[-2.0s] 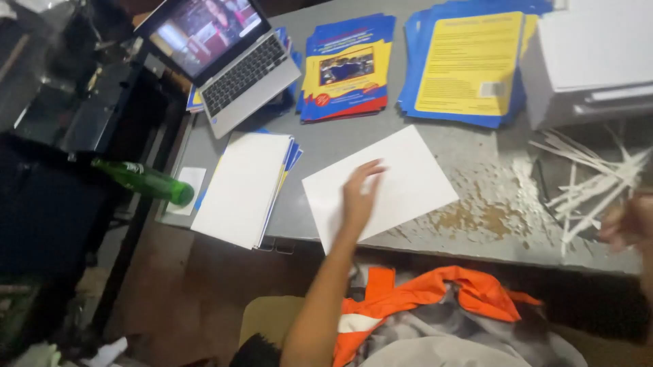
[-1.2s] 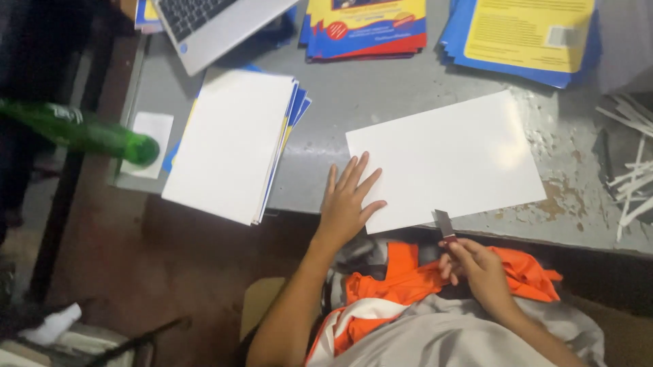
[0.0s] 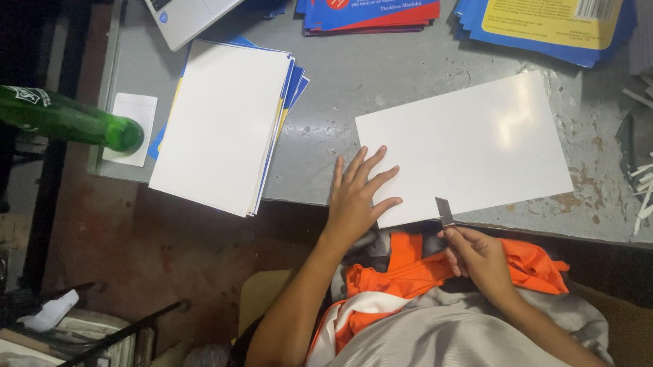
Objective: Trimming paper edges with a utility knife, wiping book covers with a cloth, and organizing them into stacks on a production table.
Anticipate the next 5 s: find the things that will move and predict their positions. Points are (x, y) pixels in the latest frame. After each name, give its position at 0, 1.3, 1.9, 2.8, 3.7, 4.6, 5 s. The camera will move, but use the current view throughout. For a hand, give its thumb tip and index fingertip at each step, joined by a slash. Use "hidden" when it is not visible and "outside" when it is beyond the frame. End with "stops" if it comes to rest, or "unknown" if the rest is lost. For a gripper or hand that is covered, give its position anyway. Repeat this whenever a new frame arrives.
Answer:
book cover with white back and blue, yellow and red front: (465, 149) (464, 149) (464, 145) (463, 143) (463, 142) (462, 141) (459, 135)
utility knife blade: (446, 214) (433, 213) (436, 210) (433, 212) (423, 206) (417, 211) (421, 206)
left hand: (401, 200)/(398, 169) (399, 198)/(396, 169) (394, 200)/(395, 167) (395, 199)/(395, 166) (395, 198)/(395, 166) (396, 197)/(395, 165) (391, 189)/(392, 157)
right hand: (447, 232)/(439, 230) (438, 232)/(426, 238) (441, 230)/(430, 236) (436, 230)/(425, 237) (427, 225)/(417, 233) (422, 229)/(413, 238) (426, 225)/(415, 230)

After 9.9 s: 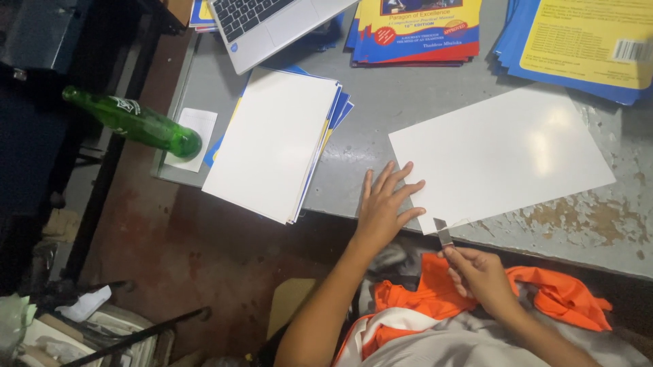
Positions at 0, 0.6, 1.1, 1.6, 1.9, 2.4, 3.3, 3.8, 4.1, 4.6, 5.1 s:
utility knife blade: (444, 233) (442, 231) (440, 227) (435, 226) (435, 228) (430, 227) (435, 232) (474, 227) (471, 218) (469, 218) outside
left hand: (423, 210)/(423, 184) (419, 206)/(424, 182) (422, 204)/(426, 180) (422, 204)/(426, 180) (422, 203)/(426, 180) (419, 202)/(426, 181) (460, 237)/(468, 213) (454, 217)/(457, 216) (463, 225)/(463, 223) (458, 225)/(457, 229) (458, 222)/(467, 204)
right hand: (448, 250)/(437, 256) (447, 249)/(437, 255) (442, 245)/(437, 248) (437, 243)/(433, 250) (436, 245)/(432, 254) (435, 244)/(424, 251) (449, 247)/(436, 260) (478, 248)/(462, 246) (474, 241)/(461, 236) (474, 240)/(462, 240) (648, 197)/(630, 194)

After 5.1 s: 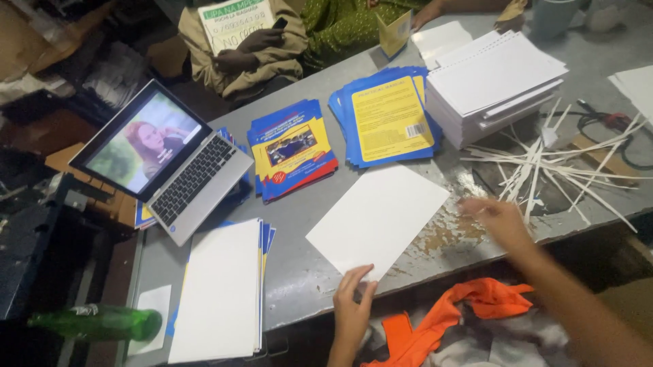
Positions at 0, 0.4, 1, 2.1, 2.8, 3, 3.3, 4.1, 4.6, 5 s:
book cover with white back and blue, yellow and red front: (377, 221) (376, 226) (369, 235) (372, 245) (362, 242) (363, 243) (364, 239) stops
utility knife blade: (475, 203) (545, 148) (469, 190) (474, 256) (448, 272) (442, 273) (437, 273) (437, 275) (438, 274) (433, 270)
left hand: (375, 282)/(374, 265) (371, 298)/(348, 260) (357, 326)/(340, 282) (394, 260)/(383, 241) (407, 256)/(401, 235) (410, 260)/(403, 241) (408, 256)/(404, 237) (411, 251)/(403, 230) stops
right hand: (461, 208)/(459, 210) (544, 156)/(547, 151) (479, 204)/(480, 196) (490, 270)/(485, 274) (462, 286)/(459, 294) (455, 287)/(449, 290) (451, 285)/(447, 288) (449, 289)/(445, 292) (450, 288)/(445, 289) (446, 283)/(442, 285)

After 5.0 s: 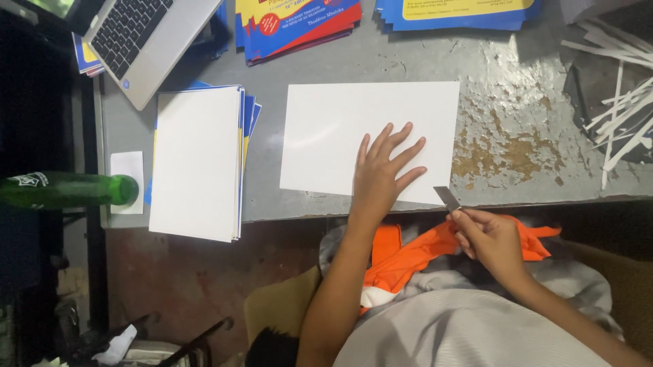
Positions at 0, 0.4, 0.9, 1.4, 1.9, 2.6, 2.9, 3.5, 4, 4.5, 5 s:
book cover with white back and blue, yellow and red front: (369, 141) (369, 141) (373, 146) (373, 146) (373, 146) (373, 146) (372, 144) (366, 134) (368, 135) (356, 144) (366, 139)
utility knife blade: (448, 200) (447, 203) (497, 184) (485, 190) (498, 164) (515, 130) (507, 125) (521, 143) stops
orange and white cloth: (420, 255) (420, 255) (420, 255) (420, 255) (420, 255) (420, 255) (420, 255) (398, 275) (424, 280) (404, 198) (337, 198)
left hand: (427, 169)/(426, 141) (425, 171)/(425, 144) (434, 176)/(428, 154) (481, 198)/(478, 197) (590, 179)/(591, 169) (489, 124)/(484, 105) (338, 174)/(321, 151) (333, 190)/(321, 171) (312, 208)/(313, 184) (316, 213)/(302, 186) (313, 214)/(301, 187)
right hand: (456, 214)/(450, 212) (463, 216)/(455, 216) (503, 201)/(492, 206) (498, 206)/(491, 208) (501, 159)/(508, 140) (526, 143)/(531, 130) (520, 139)/(528, 123) (416, 278)/(395, 253) (480, 221)/(460, 247) (378, 167)/(379, 110) (309, 175)/(284, 163)

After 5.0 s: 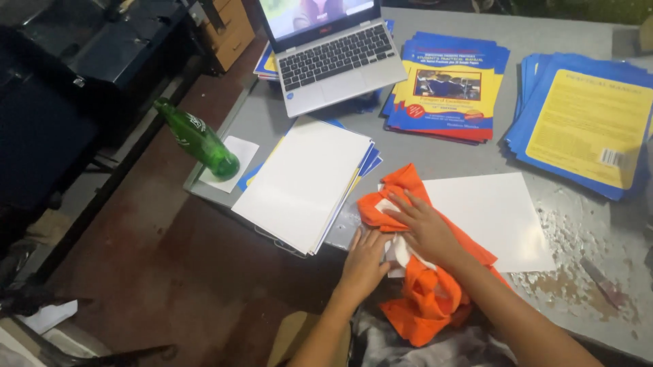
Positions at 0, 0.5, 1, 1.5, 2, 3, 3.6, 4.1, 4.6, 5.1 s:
book cover with white back and blue, yellow and red front: (467, 224) (464, 224) (463, 234) (467, 230) (472, 229) (479, 228) (445, 223) (443, 231) (444, 228) (445, 233)
orange and white cloth: (426, 260) (450, 281) (507, 278) (476, 260) (483, 276) (459, 327) (472, 344) (454, 266) (473, 251) (490, 285)
left hand: (393, 265)/(394, 237) (390, 263)/(383, 224) (401, 267)/(401, 233) (402, 266)/(400, 234) (404, 275)/(402, 234) (391, 255)/(413, 246) (366, 227)/(367, 230) (375, 241)/(370, 233) stops
right hand: (402, 230)/(388, 210) (408, 265)/(405, 243) (487, 235)/(485, 208) (438, 217)/(433, 203) (477, 252)/(472, 224) (465, 337)/(449, 313) (487, 364)/(463, 334) (431, 249)/(422, 227) (459, 208)/(461, 183) (484, 247)/(469, 226)

